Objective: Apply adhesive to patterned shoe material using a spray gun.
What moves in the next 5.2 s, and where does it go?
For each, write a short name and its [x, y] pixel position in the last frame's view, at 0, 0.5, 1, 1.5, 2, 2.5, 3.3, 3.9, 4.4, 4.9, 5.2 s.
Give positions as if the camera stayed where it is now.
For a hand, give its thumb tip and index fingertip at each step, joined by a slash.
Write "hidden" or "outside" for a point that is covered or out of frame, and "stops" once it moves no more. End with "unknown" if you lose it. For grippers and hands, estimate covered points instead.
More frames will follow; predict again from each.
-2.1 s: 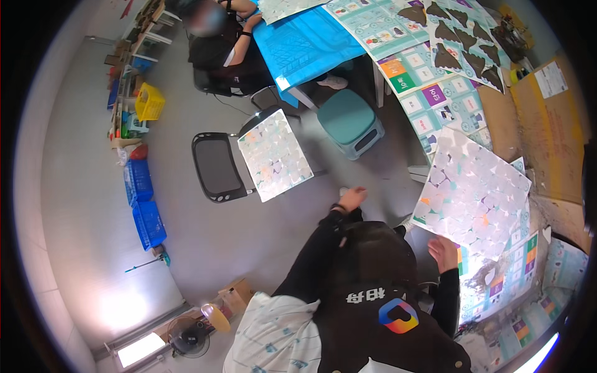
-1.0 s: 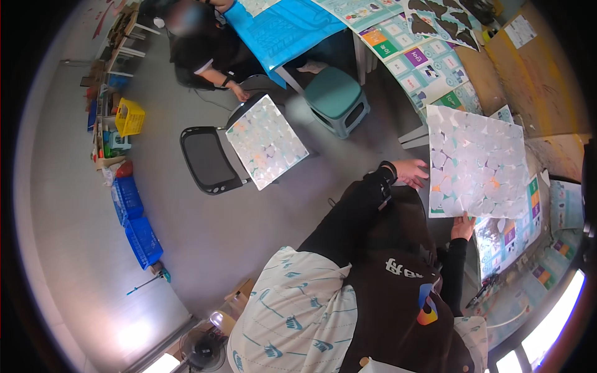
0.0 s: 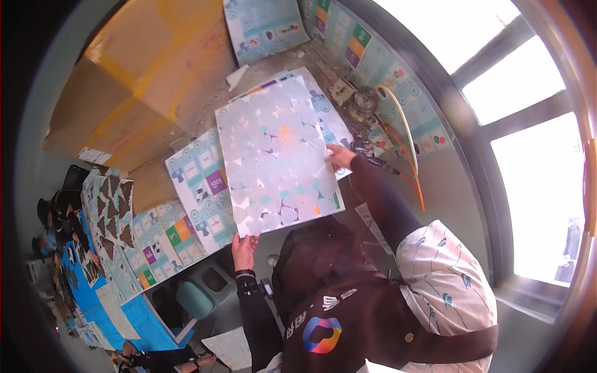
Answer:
patterned sheet covered with pale shoe pieces: [278, 157] [286, 136] [292, 146] stops
black spray gun with hose: [362, 152] [358, 157] [370, 148] [351, 142] [350, 146] [355, 145] [354, 158] [358, 162] [358, 173] [357, 177] [346, 172]
left hand: [247, 236]/[245, 228] [268, 218]/[266, 216] [268, 235]/[269, 235] [290, 280]/[286, 279] [284, 264]/[283, 262] stops
right hand: [326, 159]/[322, 147] [366, 162]/[366, 148] [374, 161]/[369, 155] [355, 151]/[355, 155] [357, 155]/[360, 158] [361, 158]/[361, 156] [360, 166]/[359, 165] [365, 171]/[362, 171] [365, 179]/[359, 176] [365, 188]/[362, 185] [353, 183]/[352, 180]

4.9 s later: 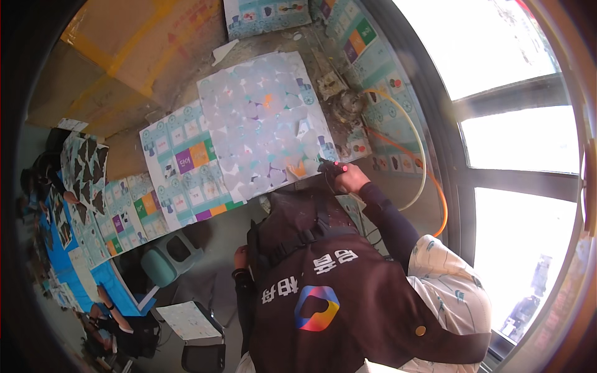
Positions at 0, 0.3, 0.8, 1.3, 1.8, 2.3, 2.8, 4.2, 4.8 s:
black spray gun with hose: [331, 169] [321, 160] [318, 159] [332, 162] [349, 177] [333, 174] [311, 176] [318, 167] [318, 177]
left hand: [247, 247]/[248, 245] [247, 246]/[248, 245] [247, 250]/[249, 250] [249, 220]/[250, 213] [298, 189]/[297, 173] [297, 194]/[301, 181] [250, 258]/[248, 252] [186, 294]/[181, 294] [259, 269]/[257, 268]
right hand: [339, 182]/[336, 178] [326, 174]/[326, 171] [323, 166]/[326, 169] [336, 178]/[336, 172] [351, 190]/[350, 184] [338, 187]/[337, 182] [319, 189]/[319, 185] [320, 169]/[313, 165] [325, 188]/[323, 183]

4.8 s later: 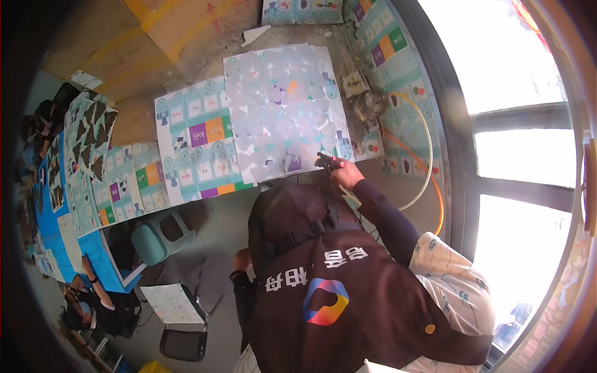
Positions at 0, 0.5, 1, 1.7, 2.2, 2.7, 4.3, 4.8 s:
black spray gun with hose: [327, 163] [313, 153] [329, 154] [331, 158] [311, 146] [317, 145] [309, 161] [296, 151]
left hand: [251, 254]/[249, 252] [243, 240]/[241, 236] [274, 175]/[270, 175] [288, 164]/[283, 175] [240, 222]/[242, 232] [251, 251]/[254, 251] [234, 227]/[237, 228] [237, 237]/[240, 237]
right hand: [334, 175]/[332, 170] [318, 166]/[317, 159] [332, 169]/[331, 157] [336, 171]/[335, 165] [317, 155]/[315, 154] [319, 154]/[319, 149] [313, 176]/[313, 170] [300, 159]/[301, 159]

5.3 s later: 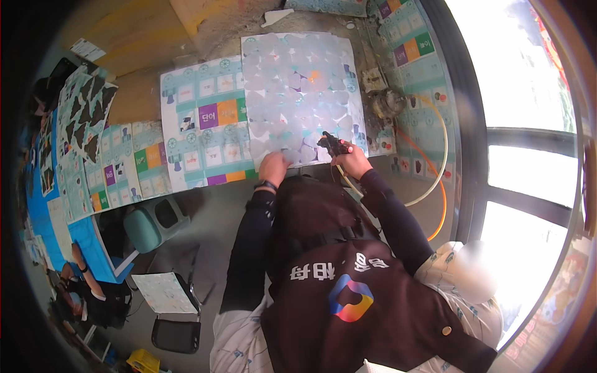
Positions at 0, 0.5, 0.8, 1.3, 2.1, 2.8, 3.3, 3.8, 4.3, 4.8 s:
black spray gun with hose: [333, 145] [333, 153] [328, 148] [340, 153] [327, 149] [315, 143] [311, 156] [318, 157] [297, 160] [295, 146]
left hand: [290, 161]/[281, 162] [295, 156]/[286, 153] [276, 144]/[269, 147] [283, 132]/[275, 132] [254, 157]/[247, 167] [241, 239]/[243, 241] [234, 233]/[236, 233] stops
right hand: [338, 159]/[337, 156] [338, 168]/[336, 161] [333, 163]/[331, 153] [344, 168]/[342, 155] [333, 161]/[331, 154] [319, 150]/[320, 152] [319, 164]/[317, 161] [326, 166]/[327, 163] [304, 170]/[304, 166] [303, 153]/[301, 150]

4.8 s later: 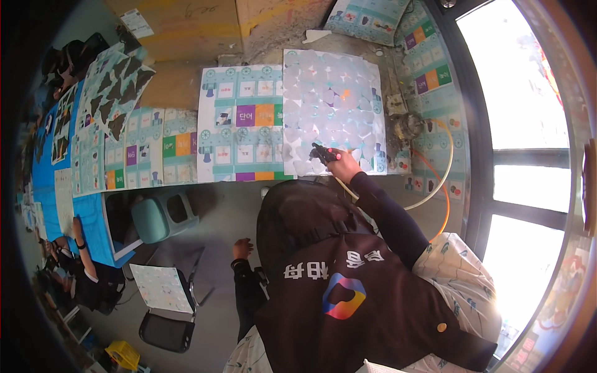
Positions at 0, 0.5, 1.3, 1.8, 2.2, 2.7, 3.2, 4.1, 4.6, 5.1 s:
black spray gun with hose: [323, 155] [341, 153] [340, 163] [304, 157] [311, 154] [312, 140] [311, 134] [330, 138] [347, 137] [345, 141]
left hand: [247, 238]/[250, 240] [264, 181]/[261, 179] [282, 146]/[272, 147] [239, 252]/[236, 251] [239, 247]/[241, 250] [234, 231]/[235, 233] [244, 239]/[247, 242] [242, 234]/[244, 235] stops
right hand: [330, 161]/[327, 159] [342, 168]/[342, 155] [345, 176]/[344, 166] [313, 163]/[311, 160] [314, 159]/[311, 155] [317, 149]/[315, 147] [315, 142]/[316, 142] [334, 146]/[334, 148] [348, 147]/[348, 151] [349, 150]/[350, 154]

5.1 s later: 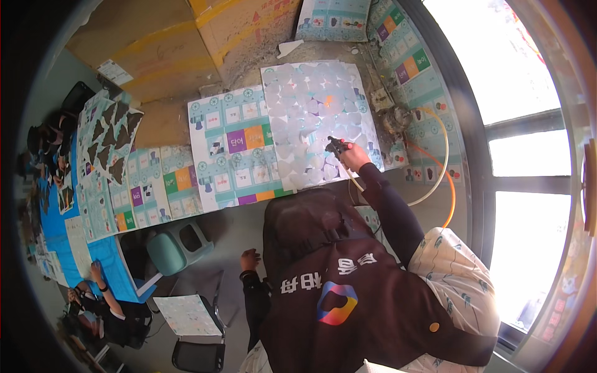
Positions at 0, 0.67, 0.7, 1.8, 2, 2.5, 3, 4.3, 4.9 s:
black spray gun with hose: [336, 147] [361, 154] [363, 155] [358, 150] [347, 145] [350, 146] [382, 152] [361, 160] [362, 149]
left hand: [253, 249]/[255, 250] [268, 176]/[263, 180] [274, 166]/[269, 169] [299, 186]/[294, 191] [270, 238]/[269, 241] [281, 254]/[277, 253] [293, 184]/[290, 182] [280, 221]/[276, 223] [280, 242]/[279, 243]
right hand: [341, 155]/[343, 158] [364, 167]/[362, 162] [366, 168]/[363, 163] [364, 160]/[362, 155] [354, 154]/[352, 150] [355, 154]/[355, 154] [385, 165]/[382, 163] [369, 166]/[365, 164] [368, 157]/[366, 156]

